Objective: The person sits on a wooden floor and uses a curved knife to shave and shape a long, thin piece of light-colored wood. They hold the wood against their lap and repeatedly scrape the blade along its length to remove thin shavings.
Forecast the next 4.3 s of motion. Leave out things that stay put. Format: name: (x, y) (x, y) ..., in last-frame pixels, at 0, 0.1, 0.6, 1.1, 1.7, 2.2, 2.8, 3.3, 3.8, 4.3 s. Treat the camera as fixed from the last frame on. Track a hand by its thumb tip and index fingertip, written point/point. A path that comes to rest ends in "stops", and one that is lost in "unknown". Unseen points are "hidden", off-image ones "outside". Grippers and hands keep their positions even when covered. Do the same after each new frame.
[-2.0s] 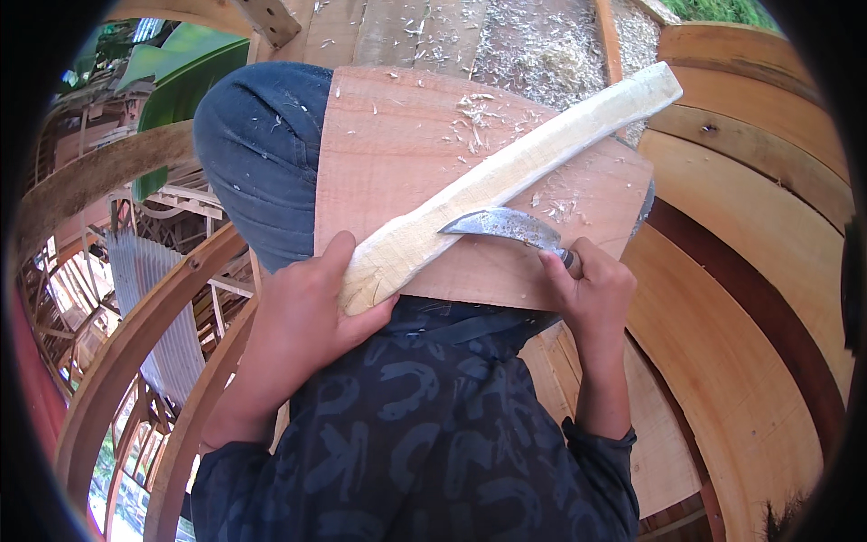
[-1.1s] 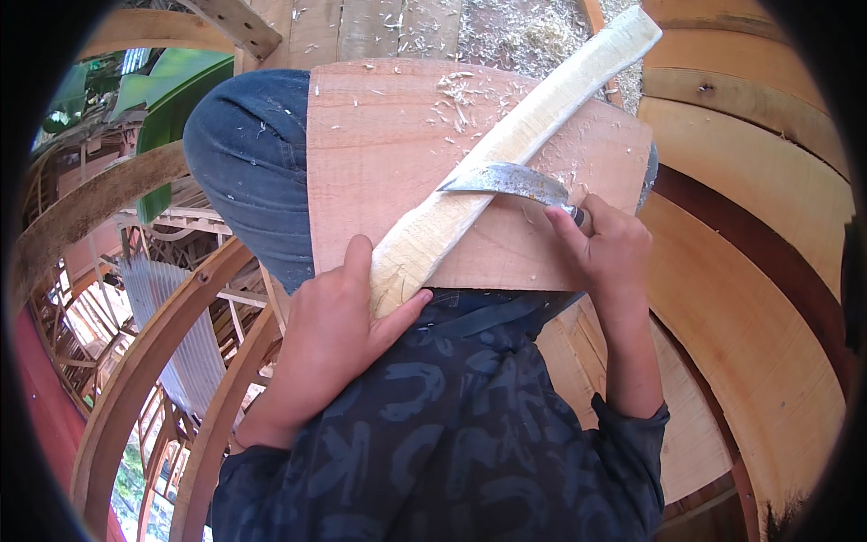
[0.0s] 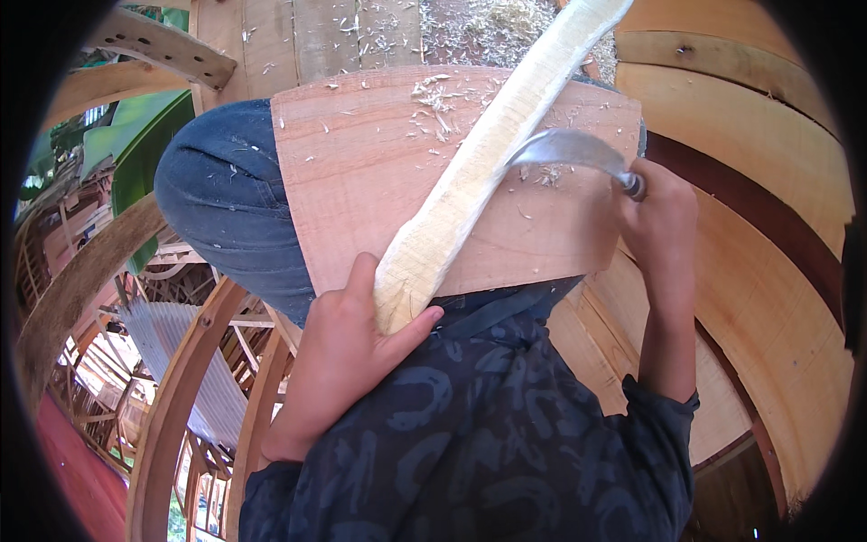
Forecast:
long pale wooden stick: (493, 144) (493, 143) (488, 145) (487, 153) (490, 165) (482, 170) (486, 168) (492, 164) (487, 155) (492, 141)
curved metal knife: (585, 149) (535, 172) (583, 86) (532, 167) (533, 187) (543, 176) (554, 130) (631, 61) (616, 52) (545, 107)
left hand: (433, 311)/(381, 276) (433, 311)/(382, 276) (433, 319)/(395, 281) (438, 324)/(411, 279) (438, 326)/(409, 279) (450, 325)/(406, 291) (432, 329)/(408, 285) (425, 334)/(408, 288) (425, 333)/(410, 288) (419, 328)/(409, 274)
right hand: (620, 166)/(633, 179) (587, 179)/(601, 186) (615, 132)/(625, 141) (577, 171)/(596, 190) (591, 187)/(605, 204) (589, 167)/(603, 183) (602, 153)/(612, 154) (657, 110)/(663, 123) (648, 86)/(657, 94) (616, 115)/(627, 118)

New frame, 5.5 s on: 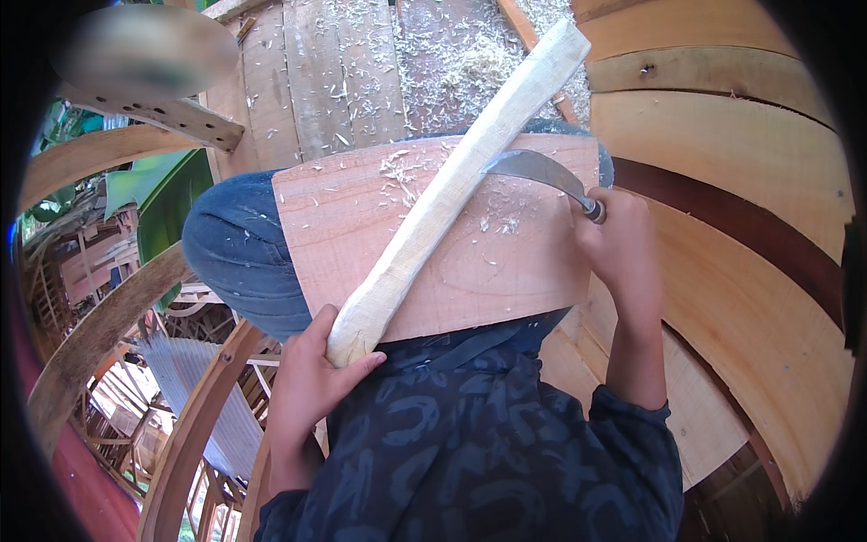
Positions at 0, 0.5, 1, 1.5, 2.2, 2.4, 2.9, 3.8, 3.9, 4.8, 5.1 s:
long pale wooden stick: (457, 179) (452, 179) (447, 182) (454, 191) (450, 190) (454, 194) (445, 202) (425, 212) (423, 213) (420, 215) (429, 206)
curved metal knife: (553, 172) (465, 229) (496, 187) (510, 179) (598, 79) (585, 110) (571, 141) (472, 246) (481, 242) (569, 190) (452, 264)
left hand: (379, 358)/(347, 326) (381, 348)/(351, 312) (388, 345)/(353, 319) (388, 354)/(361, 324) (386, 357)/(356, 325) (383, 365)/(356, 333) (371, 368)/(355, 338) (388, 356)/(383, 328) (387, 357)/(382, 329) (388, 358)/(380, 329) (397, 359)/(392, 305)
right hand: (575, 203)/(586, 216) (478, 249)/(530, 252) (509, 202)/(564, 208) (525, 196)/(576, 216) (597, 112)/(637, 157) (588, 136)/(629, 177) (568, 164)/(611, 205) (479, 266)/(546, 259) (491, 254)/(555, 253) (563, 218)/(596, 240) (489, 287)/(501, 279)

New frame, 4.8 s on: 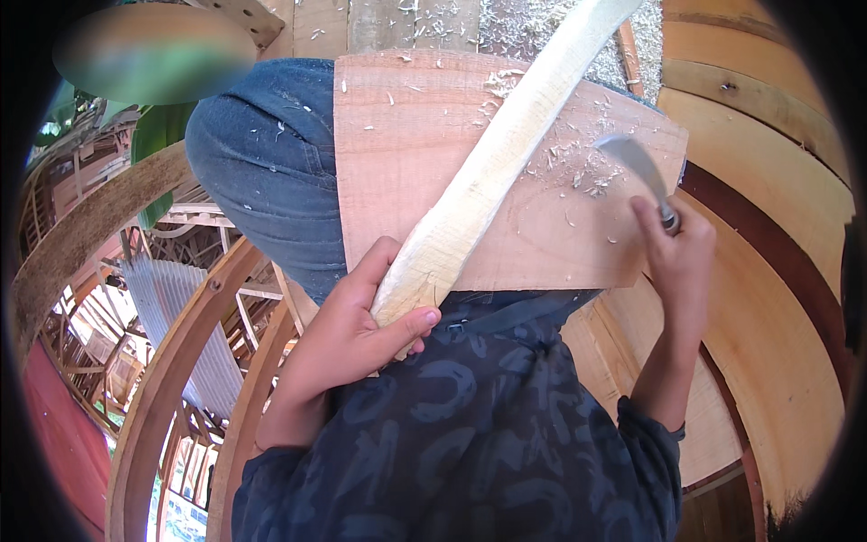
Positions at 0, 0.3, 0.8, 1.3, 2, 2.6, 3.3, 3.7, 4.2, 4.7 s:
long pale wooden stick: (501, 149) (513, 142) (510, 149) (529, 164) (521, 165) (535, 154) (527, 140) stops
curved metal knife: (646, 169) (513, 212) (525, 183) (564, 180) (552, 183) (554, 145) (515, 176) (519, 186) (664, 128) (680, 113)
left hand: (433, 309)/(423, 273) (445, 312)/(441, 245) (456, 308)/(453, 240) (464, 326)/(475, 268) (476, 312)/(483, 246) (477, 306)/(481, 234) (450, 289)/(451, 238) (434, 301)/(440, 263) (426, 306)/(435, 270) (428, 309)/(439, 276)
right hand: (637, 195)/(658, 226) (550, 247)/(563, 241) (581, 206)/(589, 195) (618, 209)/(627, 214) (604, 207)/(613, 199) (574, 210)/(596, 218) (552, 229)/(568, 235) (574, 225)/(600, 231) (644, 183)/(653, 204) (658, 170)/(669, 192)

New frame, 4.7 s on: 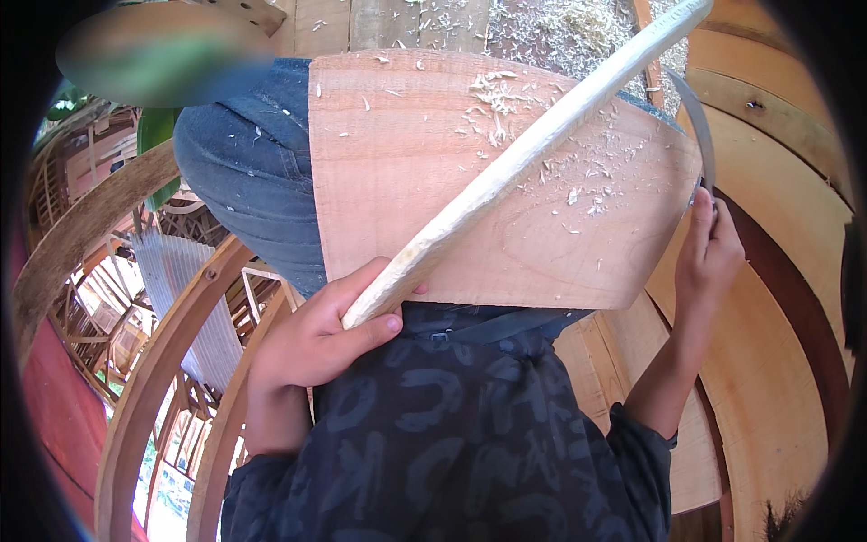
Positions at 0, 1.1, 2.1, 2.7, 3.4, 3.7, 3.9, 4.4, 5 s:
long pale wooden stick: (522, 153) (540, 150) (524, 142) (530, 150) (540, 162) (539, 165) (534, 165) (529, 165) (527, 161)
curved metal knife: (703, 135) (723, 119) (561, 143) (541, 165) (597, 136) (604, 133) (587, 133) (565, 139) (601, 120)
left hand: (405, 323)/(422, 287) (401, 330)/(415, 289) (396, 329)/(410, 290) (379, 341)/(403, 313) (396, 342)/(422, 312) (398, 343)/(424, 313) (388, 340)/(416, 315) (393, 342)/(420, 318) (399, 341)/(421, 318)
right hand: (671, 196)/(681, 220) (708, 165)/(708, 195) (597, 195)/(630, 214) (597, 210)/(631, 232) (621, 183)/(654, 209) (626, 184)/(660, 215) (602, 209)/(644, 241) (593, 219)/(634, 248) (606, 203)/(644, 237)

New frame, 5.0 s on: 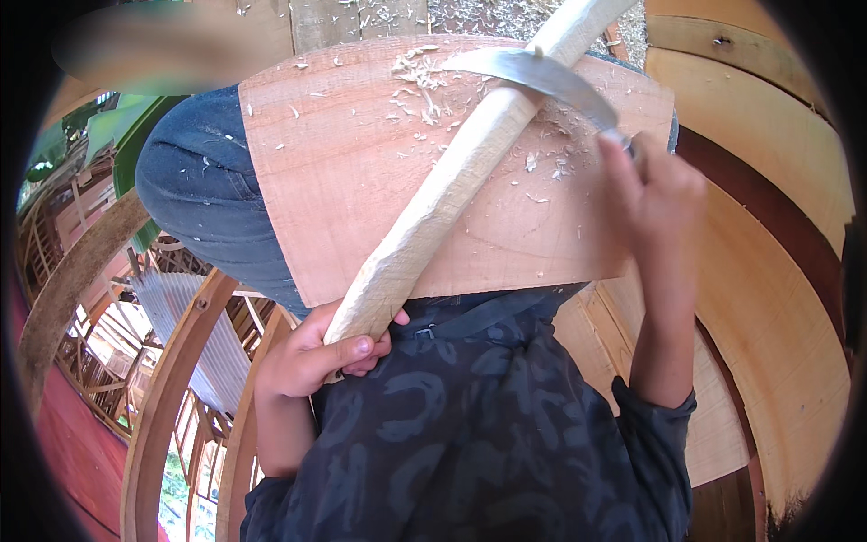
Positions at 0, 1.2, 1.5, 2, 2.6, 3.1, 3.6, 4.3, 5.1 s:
long pale wooden stick: (484, 137) (503, 153) (507, 158) (501, 165) (494, 159) (494, 158) (486, 163) (494, 160) (495, 164)
curved metal knife: (553, 79) (577, 120) (534, 147) (486, 187) (502, 172) (519, 153) (527, 136) (520, 138) (472, 207)
left hand: (377, 343)/(402, 316) (391, 349)/(419, 325) (397, 347)/(426, 321) (399, 343)/(428, 322) (405, 335)/(433, 311) (412, 329)/(442, 308) (417, 327)/(444, 307) (411, 337)/(442, 313) (417, 335)/(447, 313)
right hand: (573, 166)/(624, 196) (624, 178)/(655, 205) (570, 189)/(621, 201) (550, 203)/(598, 225) (541, 216)/(596, 237) (549, 204)/(596, 222) (542, 203)/(603, 230) (560, 198)/(617, 225) (547, 198)/(617, 224)

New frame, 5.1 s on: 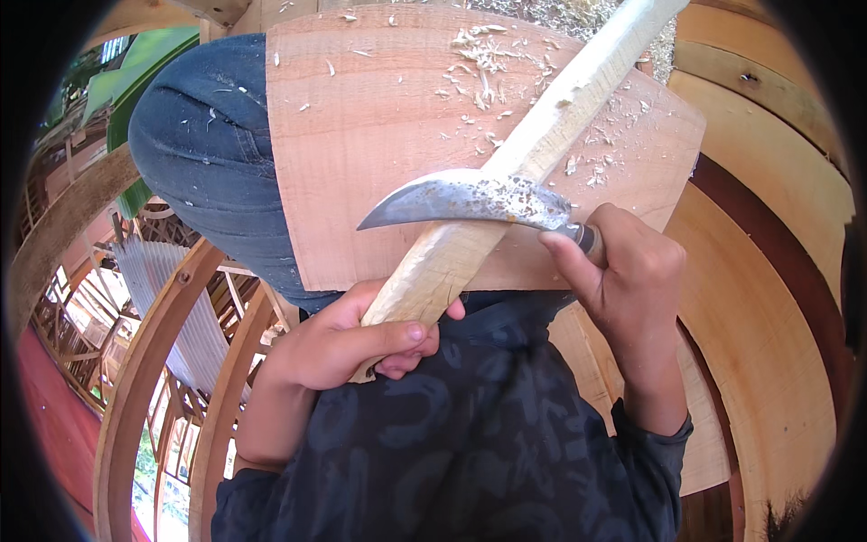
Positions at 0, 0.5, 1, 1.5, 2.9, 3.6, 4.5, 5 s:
long pale wooden stick: (526, 156) (525, 155) (537, 144) (541, 138) (554, 130) (563, 136) (564, 141) (544, 150)
curved metal knife: (492, 198) (496, 187) (523, 147) (574, 105) (704, 83) (730, 116) (559, 203) (530, 200)
left hand: (430, 331)/(455, 308) (432, 329)/(457, 307) (435, 331)/(455, 308) (441, 326)/(456, 295) (407, 329)/(400, 289) (402, 334)/(393, 293) (398, 330)/(388, 285) (399, 349)/(400, 314)
right hand: (573, 198)/(636, 232) (578, 197)/(639, 232) (601, 172)/(651, 216) (599, 175)/(650, 211) (693, 136)/(710, 186) (709, 155)/(722, 205) (598, 214)/(635, 228) (567, 209)/(620, 219)

